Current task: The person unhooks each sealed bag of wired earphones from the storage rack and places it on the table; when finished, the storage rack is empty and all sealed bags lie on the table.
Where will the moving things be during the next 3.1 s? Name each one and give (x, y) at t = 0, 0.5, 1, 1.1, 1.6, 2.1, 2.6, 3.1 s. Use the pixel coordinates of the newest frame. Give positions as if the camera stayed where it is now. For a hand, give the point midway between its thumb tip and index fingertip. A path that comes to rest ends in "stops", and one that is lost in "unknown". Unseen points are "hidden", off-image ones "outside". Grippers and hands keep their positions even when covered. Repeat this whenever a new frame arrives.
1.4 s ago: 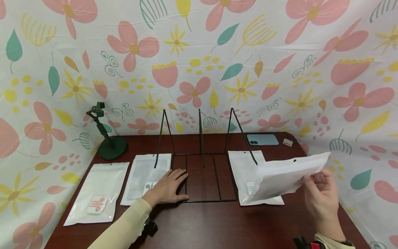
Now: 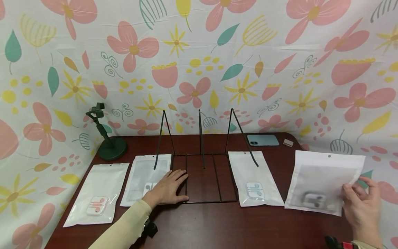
white sealed bag with black earphones: (323, 183) (313, 180) (305, 177) (303, 178) (301, 177) (298, 178) (295, 180) (294, 180)

